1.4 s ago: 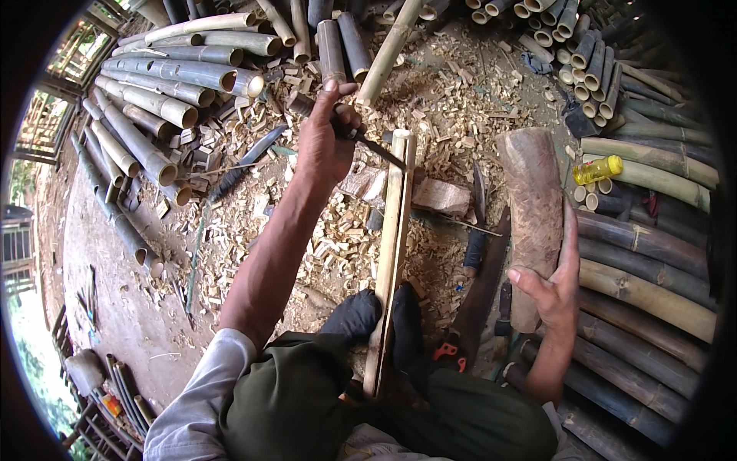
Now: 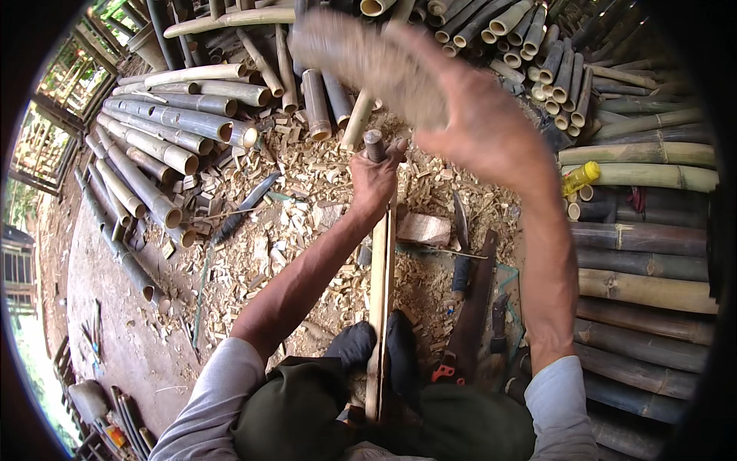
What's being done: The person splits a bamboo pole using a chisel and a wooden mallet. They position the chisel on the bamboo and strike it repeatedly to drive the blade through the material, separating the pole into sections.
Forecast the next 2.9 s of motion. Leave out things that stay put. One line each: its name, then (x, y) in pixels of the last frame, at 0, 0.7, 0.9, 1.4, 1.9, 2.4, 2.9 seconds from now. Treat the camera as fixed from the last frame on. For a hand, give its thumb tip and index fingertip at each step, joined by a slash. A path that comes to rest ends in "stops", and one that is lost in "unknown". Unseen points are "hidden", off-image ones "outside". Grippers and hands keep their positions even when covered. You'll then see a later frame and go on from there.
metal chisel with wooden handle: (374, 161) (384, 163) (372, 167) (391, 293) (440, 155) (437, 172) (437, 171)
thick wooden club mallet: (374, 71) (434, 48) (366, 125) (481, 171) (538, 203) (534, 207) (550, 150)
left hand: (405, 144)/(404, 153) (408, 149)/(409, 158) (400, 159)/(401, 152) (409, 286)/(411, 275) (477, 145)/(464, 152) (473, 185)/(471, 176) (468, 169)/(456, 172)
right hand: (430, 130)/(405, 41) (412, 115)/(407, 32) (408, 170)/(377, 104) (482, 221)/(508, 147) (525, 246)/(559, 193) (523, 254)/(551, 198) (528, 176)/(570, 132)

